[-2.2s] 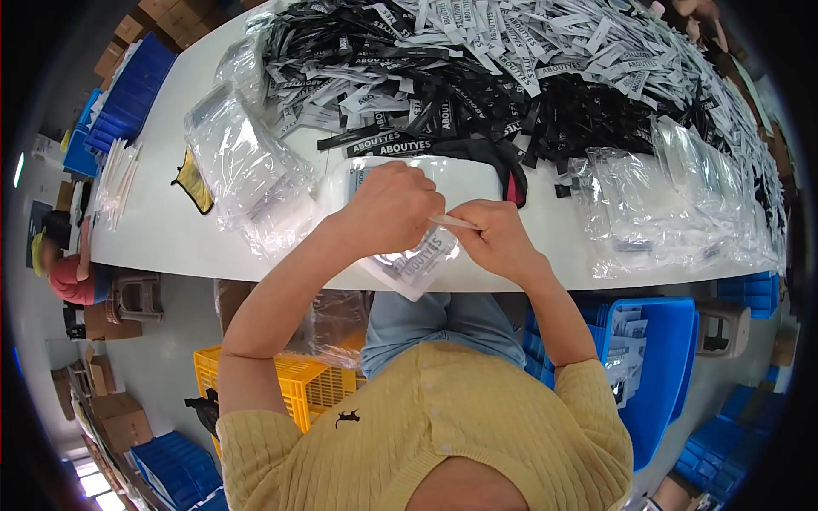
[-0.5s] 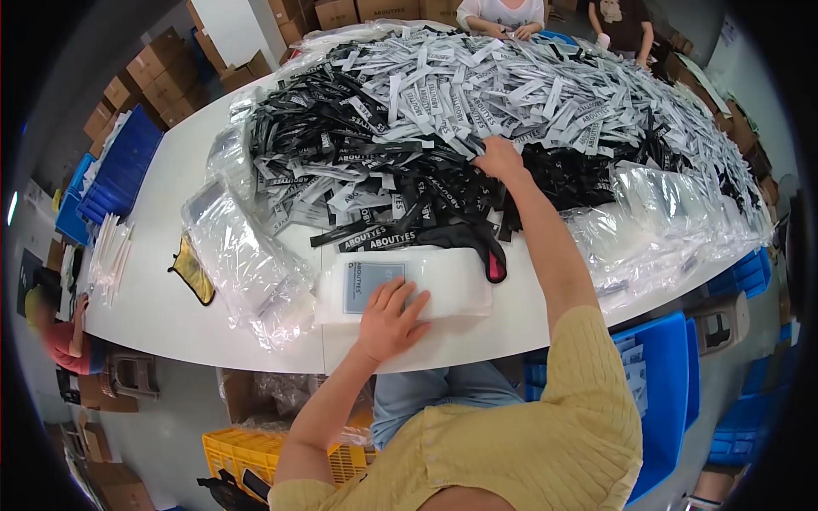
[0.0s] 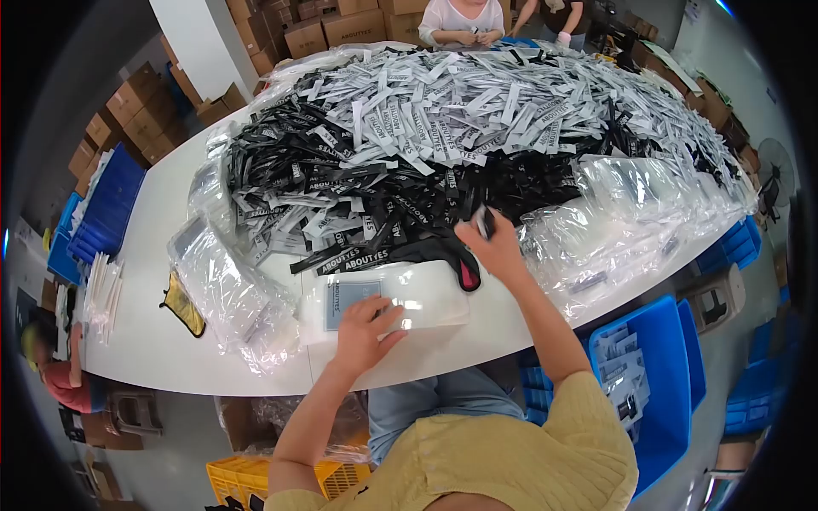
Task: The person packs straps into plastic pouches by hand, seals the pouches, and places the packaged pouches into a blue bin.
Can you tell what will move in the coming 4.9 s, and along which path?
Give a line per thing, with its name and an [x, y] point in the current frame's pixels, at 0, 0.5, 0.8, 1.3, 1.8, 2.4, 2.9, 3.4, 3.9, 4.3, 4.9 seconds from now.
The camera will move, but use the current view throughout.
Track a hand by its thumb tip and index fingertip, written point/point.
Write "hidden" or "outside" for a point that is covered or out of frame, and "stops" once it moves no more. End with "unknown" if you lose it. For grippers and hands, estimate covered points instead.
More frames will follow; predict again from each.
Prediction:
clear printed plastic pouch: [387, 298] [387, 295] [406, 287] [399, 261] [371, 229] [368, 241] [393, 255] [416, 242] [386, 258] [383, 255] [408, 305]
black and white logo straps: [483, 222] [469, 276] [464, 273] [424, 308] [440, 277] [407, 288] [392, 270] [402, 245] [380, 264] [376, 262] [397, 311]
left hand: [400, 333]/[399, 310] [408, 309]/[418, 292] [435, 317]/[429, 290] [416, 304]/[420, 290] [388, 280]/[407, 248] [405, 287]/[403, 241] [420, 312]/[439, 272] [400, 281]/[371, 244] [379, 278]/[374, 260] [402, 289]/[390, 264] [380, 317]/[371, 258]
right hand: [467, 219]/[471, 225] [451, 285]/[456, 297] [442, 291]/[445, 288] [424, 311]/[426, 298] [427, 289]/[435, 275] [407, 299]/[398, 300] [417, 293]/[412, 293] [430, 290]/[427, 285] [418, 299]/[413, 294] [420, 291]/[415, 283] [436, 331]/[430, 329]

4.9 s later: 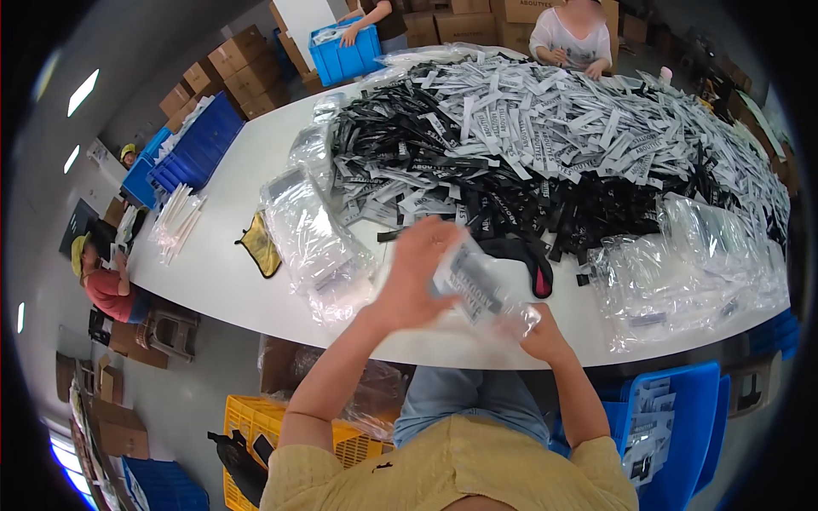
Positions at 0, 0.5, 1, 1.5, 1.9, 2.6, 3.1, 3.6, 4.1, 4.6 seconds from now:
clear printed plastic pouch: [483, 291] [459, 337] [451, 338] [468, 333] [498, 291] hidden hidden hidden hidden hidden
black and white logo straps: [473, 291] [447, 347] [448, 350] [475, 338] [494, 311] hidden hidden hidden hidden hidden
black and white logo straps: hidden hidden hidden hidden hidden hidden hidden [543, 187] [551, 159] [554, 233]
left hand: [456, 292]/[465, 233] [476, 321]/[467, 316] [474, 306]/[462, 309] [468, 280]/[452, 295] [465, 259]/[468, 278] [471, 319]/[474, 289] [470, 318]/[474, 290] [468, 318]/[472, 290] [467, 317]/[471, 289] [465, 315]/[466, 289]
right hand: [502, 322]/[497, 319] [502, 329]/[498, 326] [491, 320]/[495, 321] [503, 295]/[506, 305] [521, 311]/[517, 309] [586, 308]/[582, 296] [557, 213]/[558, 205] [539, 181]/[542, 184] [542, 156]/[553, 151] [534, 242]/[536, 245]

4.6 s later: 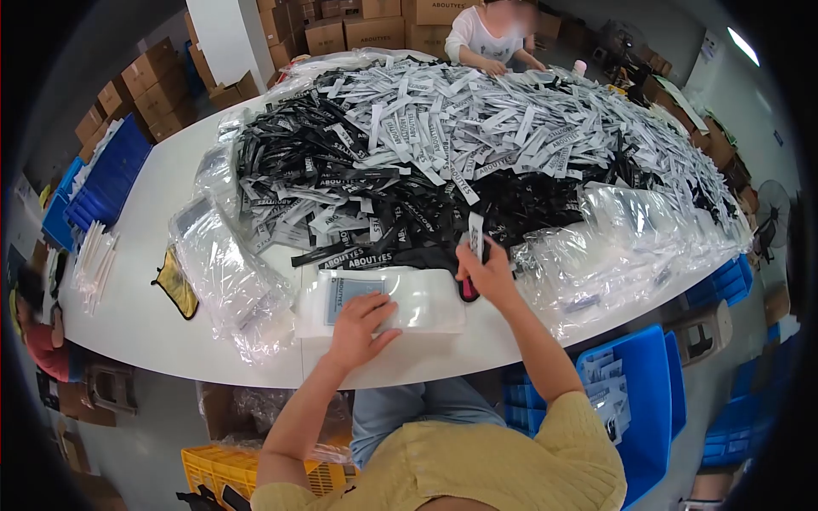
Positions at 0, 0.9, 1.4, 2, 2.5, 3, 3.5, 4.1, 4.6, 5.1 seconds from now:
clear printed plastic pouch: [387, 300] [380, 300] [387, 281] [400, 274] [367, 232] [378, 243] [378, 268] [378, 335] [394, 345] [584, 370]
black and white logo straps: [477, 238] [446, 282] [411, 316] [398, 325] [414, 296] [396, 270] [373, 287] [381, 351] [396, 351] [580, 377]
left hand: [396, 332]/[393, 306] [395, 336]/[419, 312] [399, 319]/[405, 305] [382, 296]/[387, 281] [383, 288]/[401, 248] [398, 305]/[413, 265] [419, 323]/[443, 279] [395, 311]/[386, 314] [401, 311]/[399, 304] [364, 323]/[354, 319]
right hand: [457, 250]/[459, 252] [427, 295]/[428, 301] [402, 327]/[404, 308] [395, 333]/[401, 321] [405, 306]/[412, 292] [408, 304]/[406, 301] [417, 298]/[411, 295] [417, 320]/[415, 317] [417, 320]/[419, 316] [613, 340]/[612, 337]

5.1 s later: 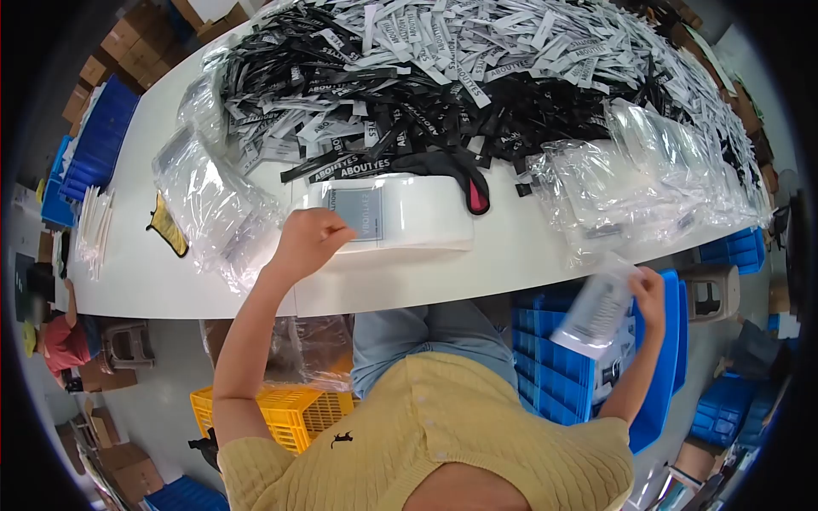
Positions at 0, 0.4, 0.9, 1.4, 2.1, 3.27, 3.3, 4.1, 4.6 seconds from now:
clear printed plastic pouch: [394, 211] [394, 211] [394, 211] [394, 211] [367, 196] [392, 180] [388, 177] [378, 135] [379, 158]
black and white logo straps: hidden hidden [503, 97] [500, 72] [502, 166] [436, 212] [432, 213] [416, 215] [395, 180]
left hand: [355, 239]/[344, 235] [397, 250]/[399, 204] [389, 252]/[385, 215] [389, 251]/[386, 215] [359, 219]/[359, 215] [410, 227]/[421, 211] [411, 227]/[421, 211] [385, 200]/[409, 158] [404, 232]/[434, 195]
right hand: [632, 279]/[631, 275] [513, 169]/[509, 154] [494, 90]/[496, 85] [488, 71]/[484, 66] [482, 159]/[492, 158] [419, 240]/[420, 215] [419, 239]/[420, 213] [407, 231]/[423, 212] [413, 214]/[411, 210]

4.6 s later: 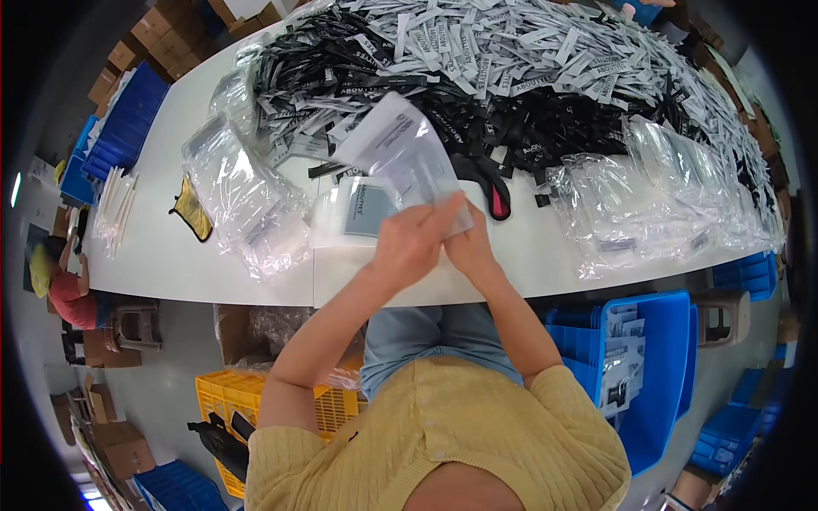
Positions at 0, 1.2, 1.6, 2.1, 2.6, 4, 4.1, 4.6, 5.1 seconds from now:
clear printed plastic pouch: [406, 160] [403, 270] [418, 265] [626, 356] hidden hidden hidden hidden hidden
black and white logo straps: [419, 183] [402, 280] [419, 275] [623, 362] hidden hidden hidden hidden hidden
black and white logo straps: hidden hidden hidden hidden hidden [491, 92] [488, 104] [532, 105] [488, 162]
left hand: [426, 230]/[457, 195] [424, 216]/[410, 221] [429, 233]/[417, 231] [404, 245]/[413, 208] [407, 255]/[417, 218] [423, 268]/[422, 224] [424, 266]/[422, 221] [427, 262]/[419, 215] [429, 256]/[421, 217]
right hand: [436, 213]/[434, 210] [436, 231]/[436, 230] [448, 237]/[453, 235] [671, 325]/[681, 321] [491, 101]/[494, 92] [486, 99]/[495, 88] [485, 113]/[491, 104] [518, 84]/[513, 86] [494, 169]/[491, 163]

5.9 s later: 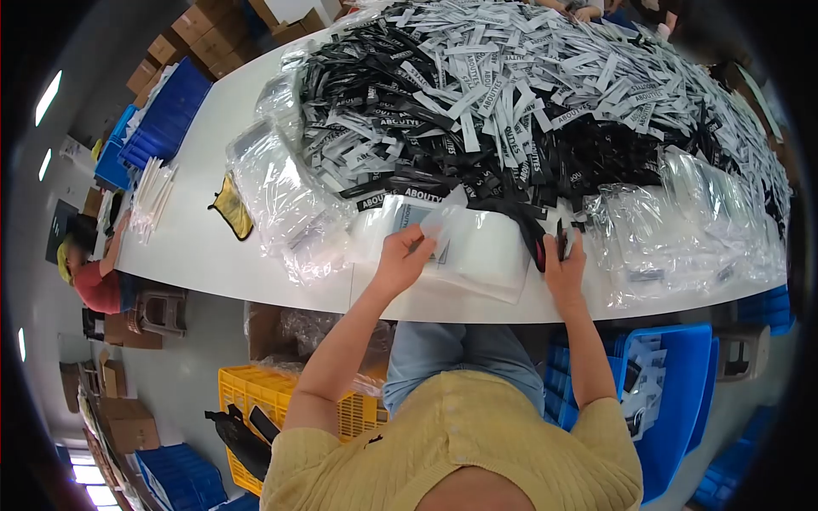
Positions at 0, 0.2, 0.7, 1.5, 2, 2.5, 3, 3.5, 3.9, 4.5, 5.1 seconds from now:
clear printed plastic pouch: [442, 224] [437, 222] [435, 209] [449, 180] [417, 172] [418, 190] [420, 230] [423, 273] [423, 304] [500, 315] hidden
black and white logo straps: [564, 239] [536, 237] [475, 247] [499, 204] [461, 222] [425, 210] [415, 246] [404, 285] [425, 317] [499, 323] hidden
left hand: [433, 242]/[439, 234] [452, 252]/[462, 232] [466, 253]/[470, 237] [436, 219]/[453, 185] [453, 233]/[459, 192] [450, 250]/[461, 207] [443, 235]/[466, 188] [428, 256]/[425, 248] [447, 258]/[437, 267] [447, 265]/[433, 260] [458, 280]/[462, 249]
right hand: [550, 233]/[559, 235] [515, 237]/[519, 244] [460, 255]/[465, 242] [481, 214]/[490, 203] [462, 221]/[459, 235] [452, 241]/[445, 238] [457, 255]/[451, 251] [458, 262]/[454, 263] [455, 267]/[463, 269] [541, 291]/[544, 288] [591, 250]/[582, 237]

